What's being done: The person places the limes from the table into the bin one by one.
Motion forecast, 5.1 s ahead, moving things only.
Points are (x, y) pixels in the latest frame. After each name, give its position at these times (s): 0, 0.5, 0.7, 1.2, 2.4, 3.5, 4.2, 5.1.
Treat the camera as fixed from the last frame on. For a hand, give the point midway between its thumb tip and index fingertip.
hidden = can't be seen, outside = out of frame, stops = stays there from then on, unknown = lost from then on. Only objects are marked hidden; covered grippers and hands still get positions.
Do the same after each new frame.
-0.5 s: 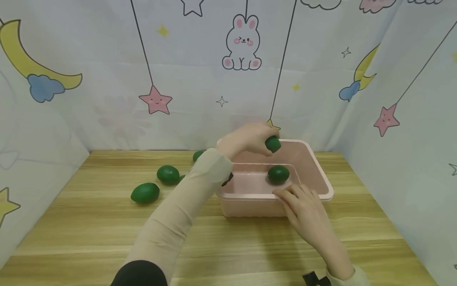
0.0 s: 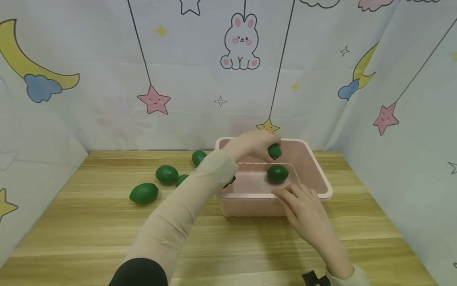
green lime: (273, 151) (276, 156) (275, 158) (275, 160) (266, 187) hidden hidden hidden
left hand: (270, 155) (271, 161) (270, 163) (270, 166) (277, 159) (274, 154) (261, 154) (238, 156)

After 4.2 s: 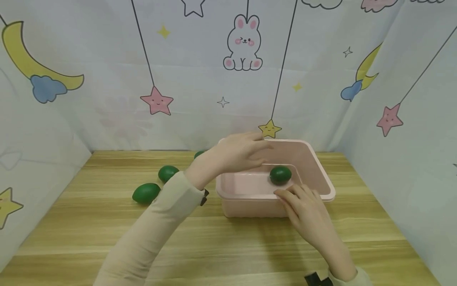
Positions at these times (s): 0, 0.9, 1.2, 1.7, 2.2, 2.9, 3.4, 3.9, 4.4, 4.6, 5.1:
left hand: (264, 155) (240, 156) (230, 157) (221, 160) (212, 164) (206, 169) (204, 171) (201, 174) (198, 175) (198, 177) (197, 182)

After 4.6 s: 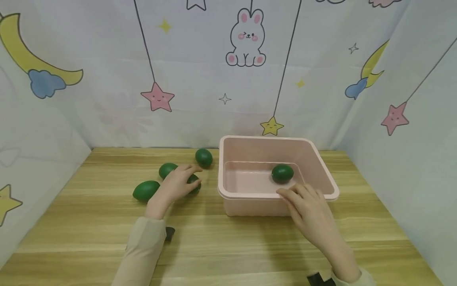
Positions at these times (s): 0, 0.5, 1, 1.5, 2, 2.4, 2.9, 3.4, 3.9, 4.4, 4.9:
green lime: (191, 184) (191, 184) (191, 187) (192, 187) (192, 186) (191, 185) (191, 183) (190, 181) (188, 177) (193, 171) (195, 167)
left hand: (199, 175) (198, 180) (196, 186) (193, 186) (194, 186) (193, 184) (193, 182) (193, 180) (192, 176) (196, 170) (198, 166)

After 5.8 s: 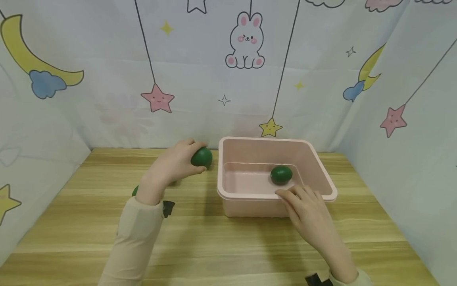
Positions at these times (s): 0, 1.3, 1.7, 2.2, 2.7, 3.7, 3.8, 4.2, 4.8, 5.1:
green lime: (201, 158) (223, 143) (232, 143) (242, 143) (250, 143) (263, 148) (263, 150) (265, 151) (266, 153) (269, 154)
left hand: (204, 157) (226, 146) (235, 146) (245, 147) (253, 148) (262, 157) (262, 158) (262, 161) stops

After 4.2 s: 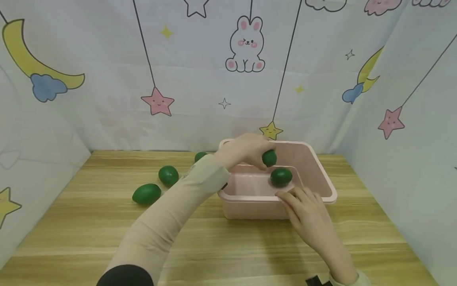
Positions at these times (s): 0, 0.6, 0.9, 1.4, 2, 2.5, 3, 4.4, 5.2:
green lime: (268, 158) (270, 159) (272, 160) (276, 164) (256, 196) stops
left hand: (263, 164) (263, 164) (264, 165) (264, 165) (267, 159) (266, 156) (266, 159) (247, 159) (229, 151)

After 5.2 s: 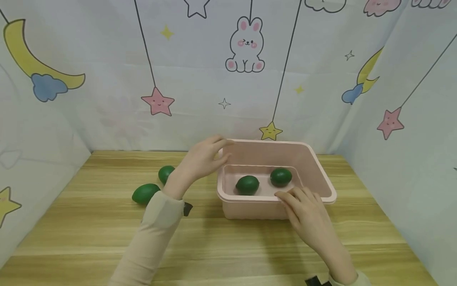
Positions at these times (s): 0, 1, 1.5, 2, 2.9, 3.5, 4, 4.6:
left hand: (228, 150) (214, 147) (211, 146) (210, 145) (208, 148) (209, 155) (208, 158) (208, 161)

